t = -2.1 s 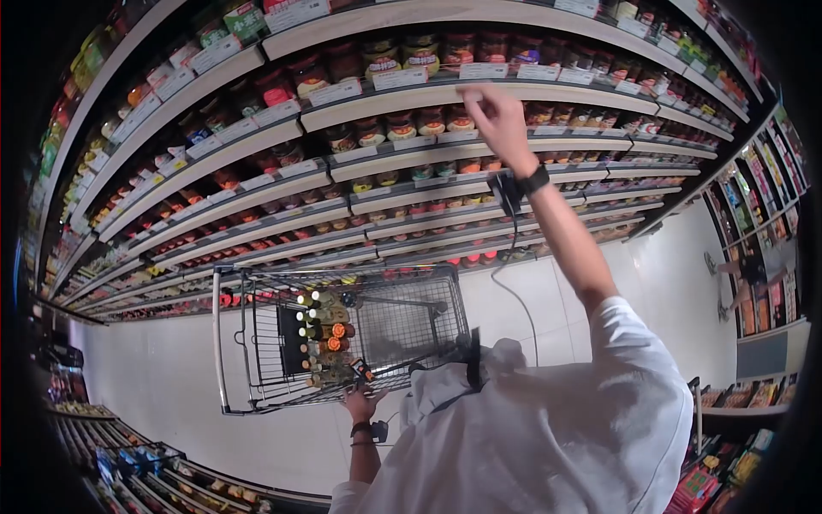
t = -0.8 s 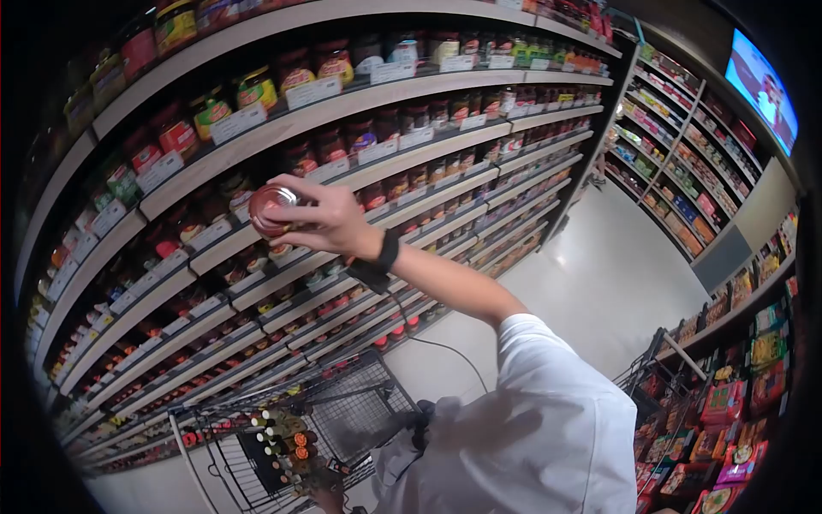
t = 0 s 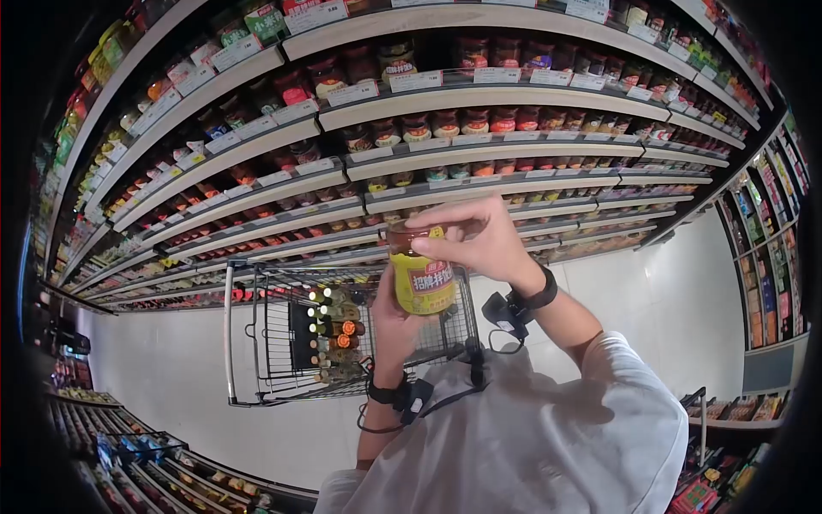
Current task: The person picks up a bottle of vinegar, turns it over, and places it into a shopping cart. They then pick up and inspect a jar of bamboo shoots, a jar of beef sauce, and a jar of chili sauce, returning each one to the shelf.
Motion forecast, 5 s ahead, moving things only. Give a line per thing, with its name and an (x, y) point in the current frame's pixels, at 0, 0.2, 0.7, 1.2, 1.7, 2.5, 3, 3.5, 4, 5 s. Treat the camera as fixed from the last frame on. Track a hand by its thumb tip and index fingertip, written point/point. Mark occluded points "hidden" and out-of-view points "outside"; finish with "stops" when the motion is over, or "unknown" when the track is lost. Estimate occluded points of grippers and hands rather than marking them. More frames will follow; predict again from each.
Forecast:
yellow-label sauce jar with dark red lid: (421, 270) (423, 279) (434, 282) (438, 280) stops
left hand: (439, 307)/(397, 252) (430, 303)/(411, 266) (441, 301)/(433, 270) (442, 304)/(439, 272) (441, 306)/(435, 272) (441, 310)/(436, 277) (442, 312)/(436, 275) (438, 304)/(431, 273) (432, 303)/(420, 273) (443, 311)/(415, 278)
right hand: (423, 246)/(414, 225) (431, 252)/(414, 235) (443, 254)/(426, 236) (448, 249)/(429, 237) (450, 249)/(432, 236) (453, 250)/(436, 237) (454, 248)/(437, 236) (453, 249)/(436, 236) (458, 244)/(444, 226) (464, 241)/(449, 233)

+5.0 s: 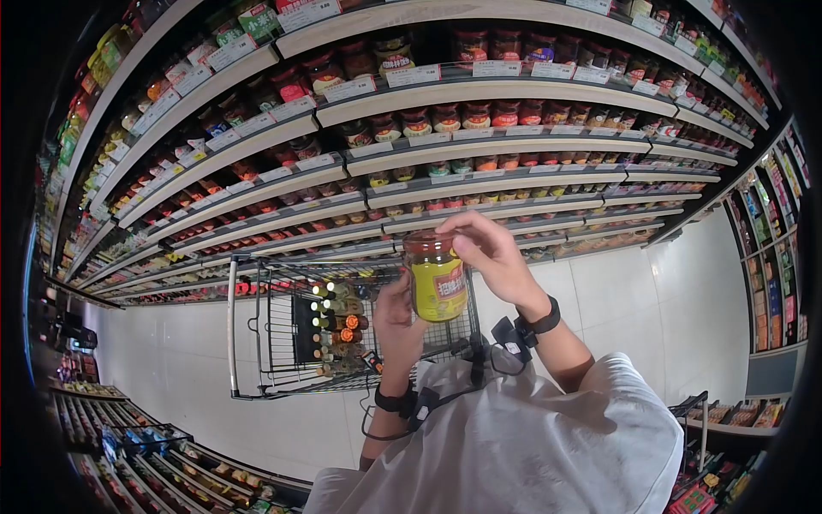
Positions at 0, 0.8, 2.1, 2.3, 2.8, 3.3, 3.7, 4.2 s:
yellow-label sauce jar with dark red lid: (435, 276) (443, 274) (458, 281) (462, 282) (463, 286) (465, 286) (454, 284) (450, 292)
left hand: (438, 309)/(410, 275) (443, 308)/(414, 299) (472, 318)/(423, 249) (471, 318)/(432, 254) (469, 324)/(435, 260) (468, 325)/(437, 262) (464, 319)/(424, 257) (468, 325)/(420, 256)
right hand: (455, 240)/(441, 232) (460, 233)/(433, 234) (479, 223)/(431, 234) (481, 224)/(432, 235) (486, 225)/(429, 241) (484, 227)/(430, 240) (470, 225)/(432, 235) (465, 232)/(430, 247)

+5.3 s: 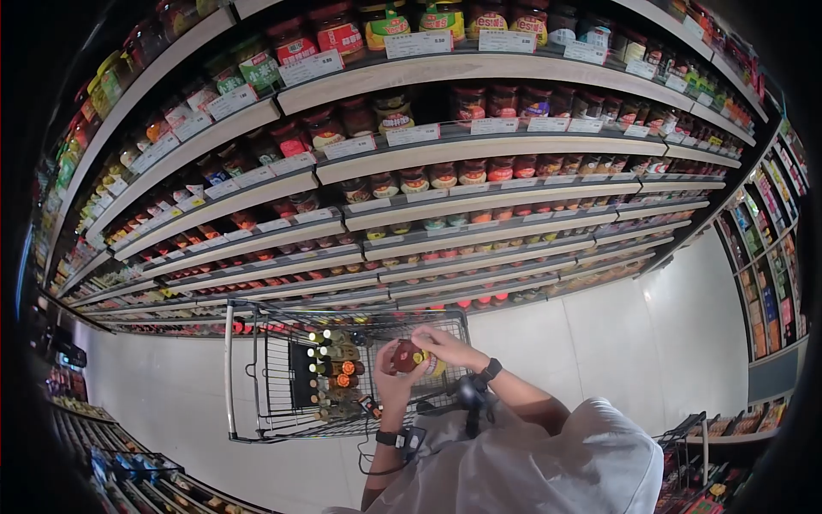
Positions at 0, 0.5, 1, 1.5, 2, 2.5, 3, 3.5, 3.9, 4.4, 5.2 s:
yellow-label sauce jar with dark red lid: (415, 359) (372, 370) (365, 359) (360, 359) stops
red-label chili sauce jar with bright red lid: (503, 102) (503, 102) (503, 102) (503, 102) (503, 102) (503, 102) (503, 102) (503, 102) hidden hidden (540, 99)
left hand: (425, 363)/(400, 342) (378, 365)/(359, 359) (369, 360)/(355, 354) (367, 358)/(350, 350) (367, 356)/(351, 348) (370, 354)/(352, 347) (369, 392)/(368, 389) (390, 418)/(387, 419) (402, 403)/(399, 404) (419, 391)/(416, 393) (401, 350)/(403, 348)
right hand: (415, 339)/(415, 340) (458, 361)/(472, 345) (468, 355)/(469, 355) (467, 355)/(470, 355) (466, 355)/(471, 355) (467, 356)/(471, 354) (466, 358)/(473, 351) (533, 226)/(532, 223) (510, 110)/(521, 101) (494, 106)/(512, 106) (522, 115)/(536, 96)

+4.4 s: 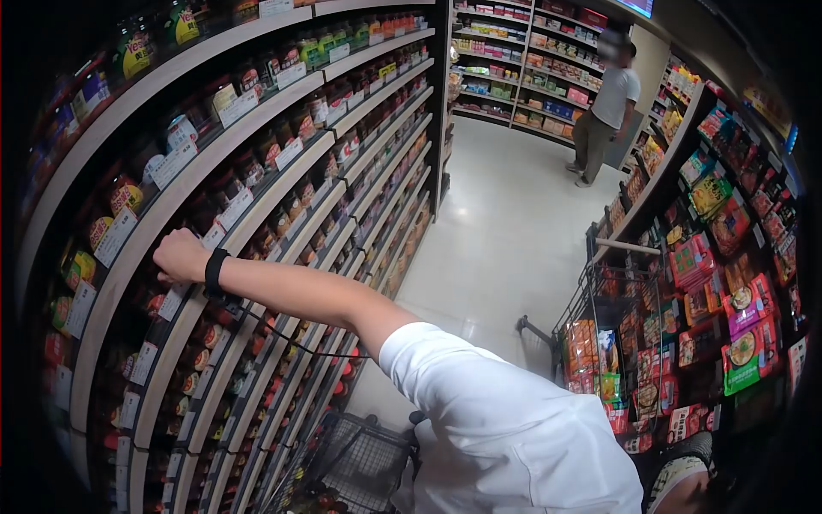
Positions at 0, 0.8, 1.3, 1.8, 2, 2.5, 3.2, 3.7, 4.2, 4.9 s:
red-label chili sauce jar with bright red lid: hidden (166, 258) (193, 328) (280, 480) (281, 487) (281, 483) (285, 475) stops
left hand: (379, 485)/(379, 488) (313, 495)/(313, 493) (300, 474)/(285, 473) (325, 475)/(235, 462) (324, 484)/(238, 470) (319, 480)/(239, 470) (322, 477)/(242, 472) (319, 478)/(250, 475) (320, 479)/(257, 472) (317, 483)/(265, 476)
right hand: (163, 280)/(174, 264) (171, 281)/(162, 258) (192, 315)/(179, 295) (264, 457)/(250, 449) (266, 467)/(251, 459) (256, 437)/(257, 457) (267, 427)/(251, 443) stops

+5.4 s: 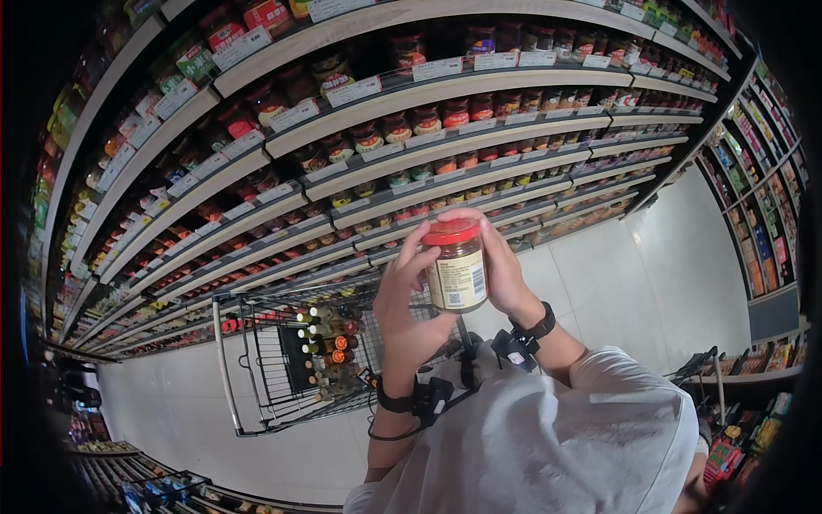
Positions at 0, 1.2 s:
red-label chili sauce jar with bright red lid: (456, 265) (440, 266)
left hand: (458, 295)/(436, 249) (451, 295)/(404, 236)
right hand: (486, 217)/(443, 217) (462, 213)/(428, 208)

